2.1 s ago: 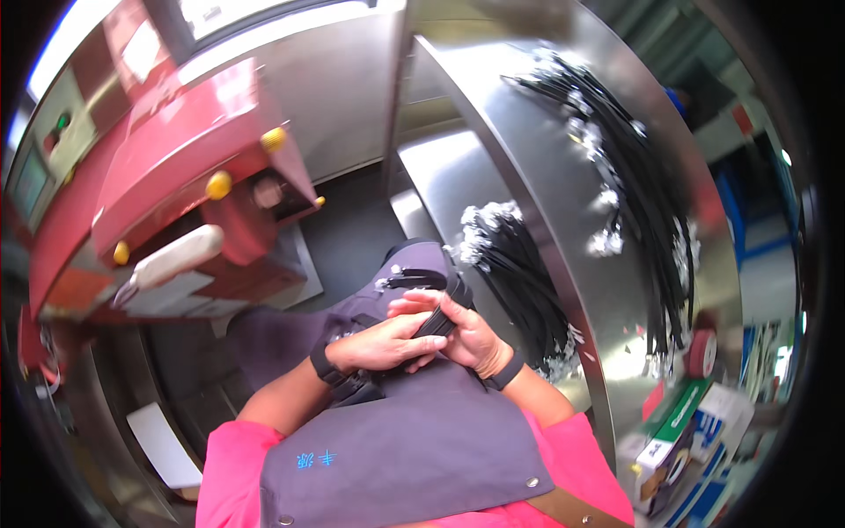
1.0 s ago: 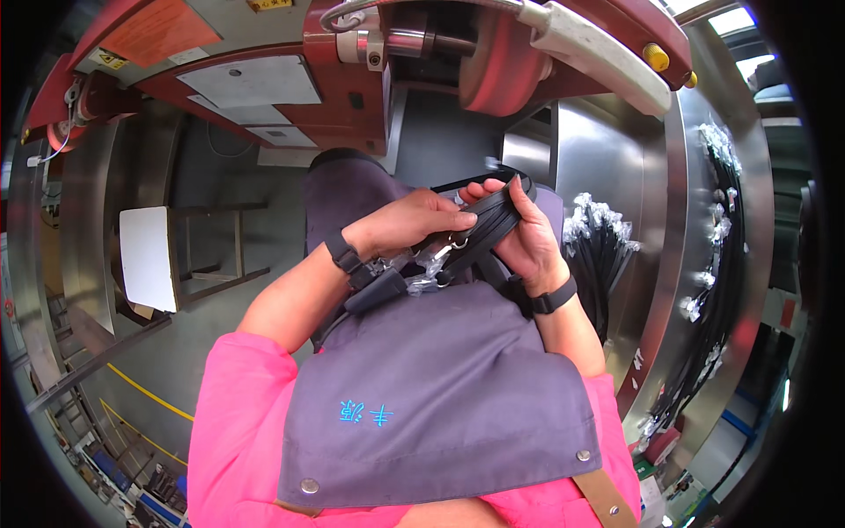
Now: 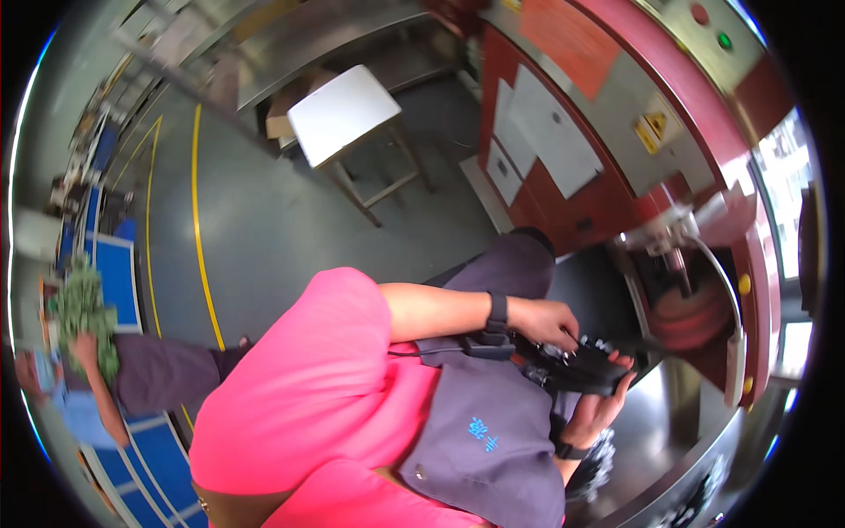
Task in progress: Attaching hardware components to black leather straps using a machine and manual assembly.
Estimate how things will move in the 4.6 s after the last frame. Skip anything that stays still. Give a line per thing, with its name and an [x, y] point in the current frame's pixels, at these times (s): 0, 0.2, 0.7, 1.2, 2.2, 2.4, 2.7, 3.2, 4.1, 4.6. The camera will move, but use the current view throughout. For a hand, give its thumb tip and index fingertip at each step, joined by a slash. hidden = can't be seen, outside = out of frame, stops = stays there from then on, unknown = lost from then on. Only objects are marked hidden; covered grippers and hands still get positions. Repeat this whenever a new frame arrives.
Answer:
bundle of black leather straps with plastic-wrapped clasps: [589, 371] [594, 380] [625, 371] [588, 374] [597, 379] [596, 368] [587, 371] [579, 363] [565, 342] [583, 339]
left hand: [572, 349]/[569, 346] [596, 372]/[590, 364] [624, 385]/[614, 395] [561, 389]/[543, 394] [584, 384]/[572, 394] [590, 370]/[574, 383] [592, 366]/[567, 385] [591, 386]/[585, 395] [569, 371]/[563, 372] [576, 369]/[569, 373]
right hand: [635, 376]/[630, 360] [635, 374]/[628, 360] [652, 355]/[642, 337] [622, 358]/[615, 343] [633, 369]/[626, 351] [623, 362]/[611, 348] [604, 358]/[581, 363] [595, 337]/[579, 338] [578, 339]/[562, 334] [603, 364]/[580, 352]

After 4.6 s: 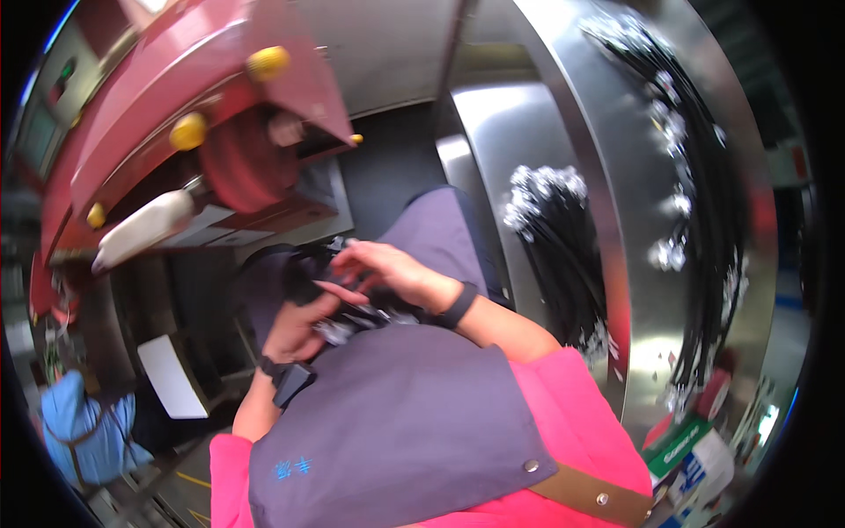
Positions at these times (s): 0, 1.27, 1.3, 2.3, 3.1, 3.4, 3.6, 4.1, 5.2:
bundle of black leather straps with plastic-wrapped clasps: [301, 284] [342, 279] [340, 280] [301, 283] [257, 271] [268, 261] [270, 256] [262, 265] [278, 240]
left hand: [335, 293]/[347, 294] [311, 300]/[318, 305] [309, 301]/[315, 303] [275, 284]/[283, 286] [263, 260]/[273, 249] [282, 251]/[292, 237] [292, 248]/[295, 233] [298, 261]/[297, 245] [292, 220]/[303, 207]
right hand: [353, 243]/[338, 266] [328, 245]/[335, 253] [327, 245]/[334, 254] [336, 249]/[332, 258] [332, 285]/[319, 259] [337, 256]/[323, 247] [348, 250]/[337, 235] [349, 235]/[324, 223] [345, 186]/[332, 182]

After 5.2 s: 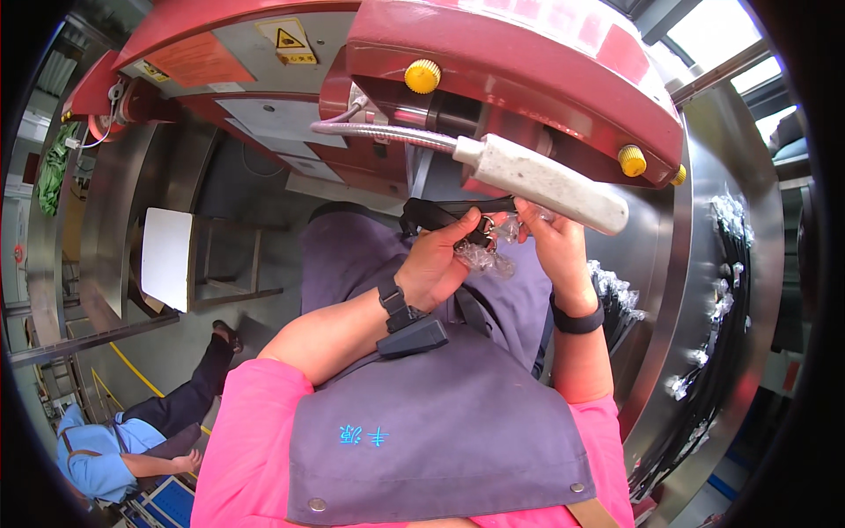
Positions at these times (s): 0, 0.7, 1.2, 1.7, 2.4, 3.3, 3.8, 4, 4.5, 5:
right hand: [527, 212]/[517, 202] [522, 203]/[521, 195] [529, 211]/[525, 198] [520, 205]/[518, 193] [529, 260]/[515, 244] [521, 209]/[521, 198] [517, 200]/[519, 189] stops

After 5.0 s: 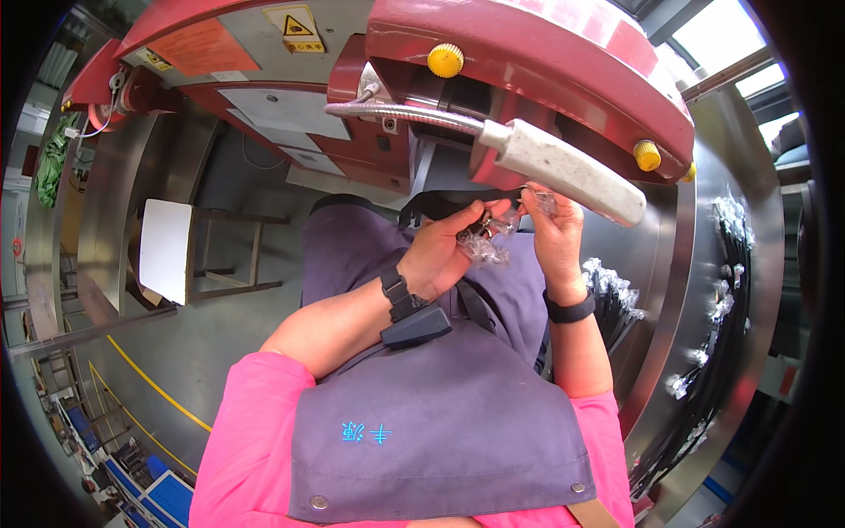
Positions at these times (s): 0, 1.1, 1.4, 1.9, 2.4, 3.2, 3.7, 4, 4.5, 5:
bundle of black leather straps with plastic-wrapped clasps: [440, 205] [448, 210] [438, 208] [444, 207] [441, 206] [444, 205] [449, 202] [461, 212] [441, 204] [440, 206]
left hand: [479, 201]/[496, 198] [483, 218]/[491, 213] [484, 216]/[490, 207] [484, 205]/[497, 204] [482, 202]/[498, 201] [484, 201]/[497, 198] [488, 199]/[503, 198] [484, 214]/[498, 216] [485, 210]/[491, 202] [478, 202]/[493, 202]
right hand: [525, 198]/[526, 183] [511, 244]/[516, 232] [526, 219]/[526, 211] [528, 194]/[526, 189] [526, 187]/[525, 182] [528, 195]/[527, 188] [533, 204]/[534, 193] [520, 253]/[510, 236] [530, 213]/[532, 208] [524, 194]/[525, 187]

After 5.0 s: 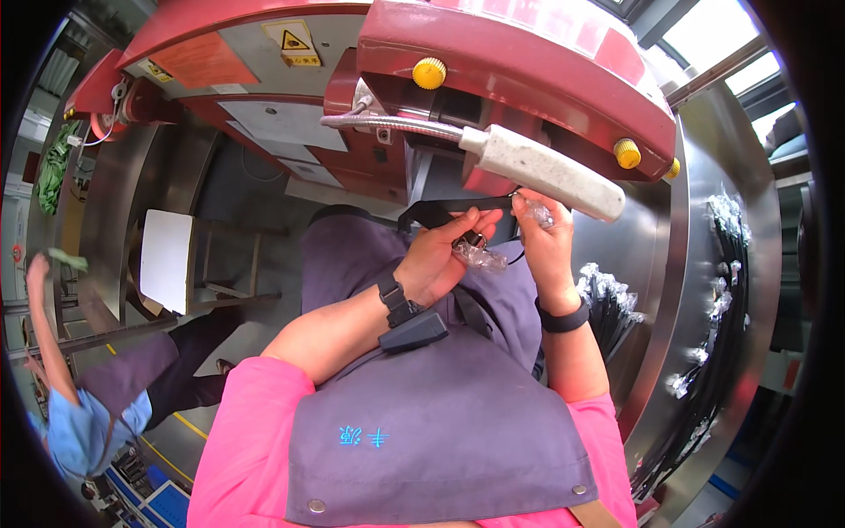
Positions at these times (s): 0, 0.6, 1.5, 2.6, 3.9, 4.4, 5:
left hand: [471, 209]/[486, 209] [479, 208]/[491, 206] [481, 207]/[491, 208] [466, 236]/[475, 223] [464, 206]/[479, 207] [472, 204]/[485, 204] [468, 228]/[482, 217]
right hand: [515, 200]/[517, 193] [524, 203]/[525, 194] [529, 210]/[532, 201] [509, 253]/[521, 243] [515, 198]/[517, 193] [526, 204]/[529, 199] [504, 272]/[506, 247]

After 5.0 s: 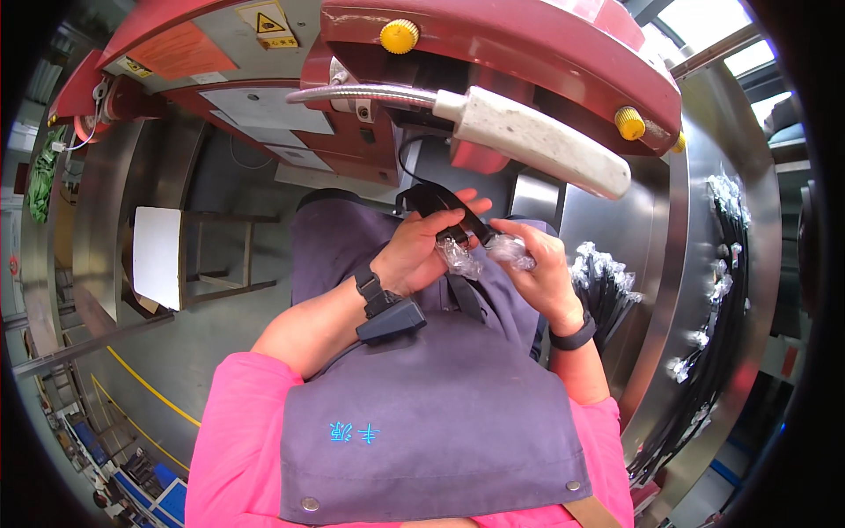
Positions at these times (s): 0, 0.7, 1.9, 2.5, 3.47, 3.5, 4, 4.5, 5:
bundle of black leather straps with plastic-wrapped clasps: [436, 202] [428, 205] [416, 200] [412, 201] [412, 192] [412, 191] [439, 205] [435, 205] [413, 197]
left hand: [459, 207]/[473, 196] [461, 218]/[468, 200] [459, 206]/[469, 192] [454, 208]/[462, 196] [450, 184]/[464, 183] [450, 184]/[464, 182] [484, 206]/[497, 206] [464, 195]/[487, 202] [461, 205]/[470, 197]
right hand: [498, 254]/[499, 227] [522, 238]/[520, 221] [507, 220]/[516, 206] [506, 215]/[509, 210] [509, 176]/[507, 173] [509, 175]/[507, 172] [543, 184]/[541, 185] [483, 240]/[480, 223] [503, 219]/[504, 209]

